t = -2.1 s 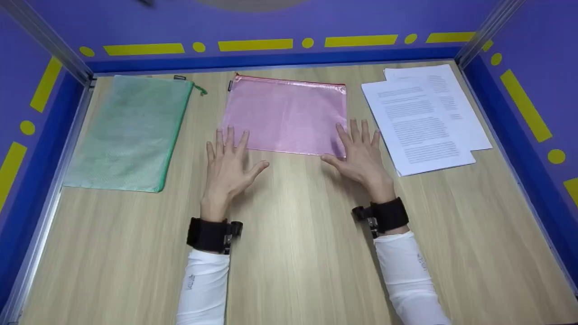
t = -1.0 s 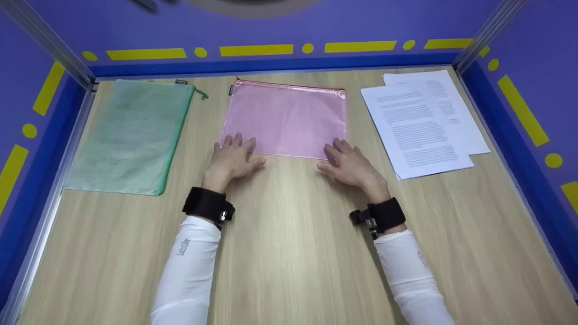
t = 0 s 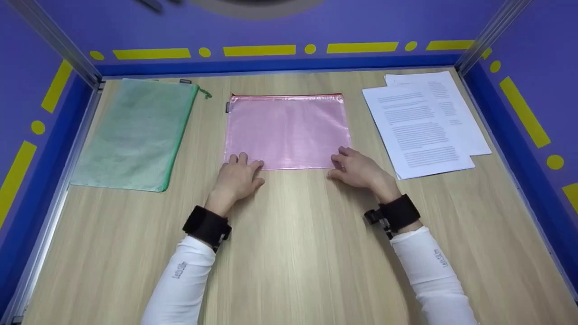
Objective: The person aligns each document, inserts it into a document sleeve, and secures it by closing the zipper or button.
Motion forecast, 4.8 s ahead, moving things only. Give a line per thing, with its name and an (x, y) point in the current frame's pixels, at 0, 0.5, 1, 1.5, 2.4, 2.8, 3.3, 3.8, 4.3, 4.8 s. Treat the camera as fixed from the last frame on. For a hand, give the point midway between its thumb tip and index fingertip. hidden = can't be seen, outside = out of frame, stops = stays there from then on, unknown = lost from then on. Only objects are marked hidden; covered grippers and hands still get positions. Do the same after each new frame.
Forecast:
pink zippered document sleeve: (287, 131) (287, 134) (289, 135) (289, 150) (290, 152) (291, 153) (292, 156) (293, 158) (296, 161) (298, 163)
left hand: (267, 174) (263, 172) (261, 164) (258, 174) (248, 147) (250, 152) (250, 153) (248, 152) (236, 136) (242, 140)
right hand: (333, 168) (335, 160) (333, 157) (335, 163) (348, 128) (358, 124) (343, 134) (346, 139) stops

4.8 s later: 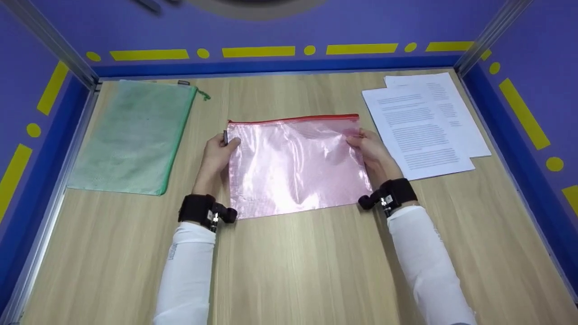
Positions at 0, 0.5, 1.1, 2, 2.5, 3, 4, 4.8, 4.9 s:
pink zippered document sleeve: (298, 165) (300, 158) (295, 150) (310, 151) (312, 152) (313, 152) (313, 150) (312, 156) (312, 157)
left hand: (241, 142) (245, 137) (248, 131) (267, 145) (272, 147) (276, 148) stops
right hand: (349, 140) (352, 135) (361, 127) (304, 152) (289, 160) (286, 163) (290, 158) (290, 146) (291, 144)

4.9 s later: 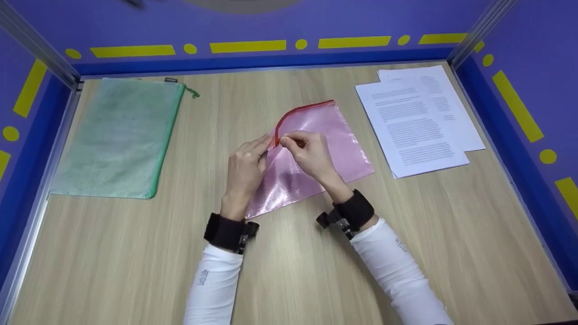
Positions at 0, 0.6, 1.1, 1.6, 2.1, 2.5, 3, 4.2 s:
left hand: (271, 148) (274, 147) (273, 147) (268, 146) (263, 145) (259, 144) (253, 143) (254, 145)
right hand: (284, 143) (292, 132) (302, 123) (319, 117) (334, 115) (345, 113) (356, 116) (375, 120)

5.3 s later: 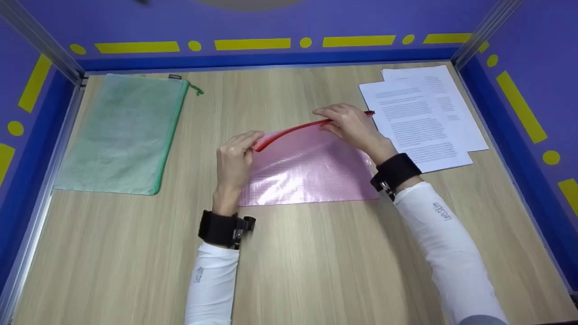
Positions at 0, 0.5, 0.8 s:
left hand: (259, 141) (251, 136) (236, 129)

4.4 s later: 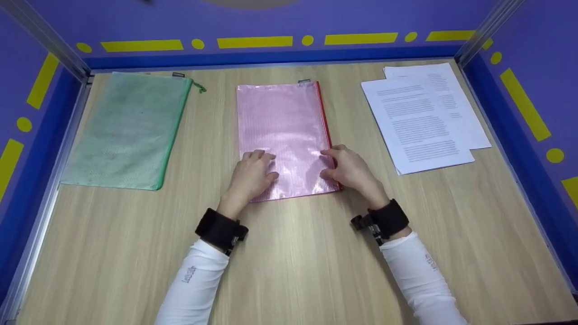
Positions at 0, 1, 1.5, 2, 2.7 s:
pink zippered document sleeve: (285, 138) (276, 129) stops
right hand: (324, 166) (312, 162) (313, 161) (340, 149) (375, 149)

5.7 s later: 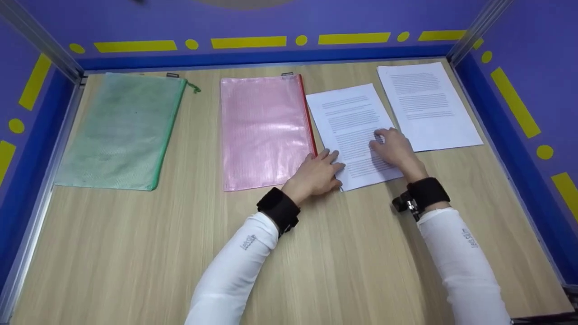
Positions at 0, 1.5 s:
right hand: (376, 141) (395, 123)

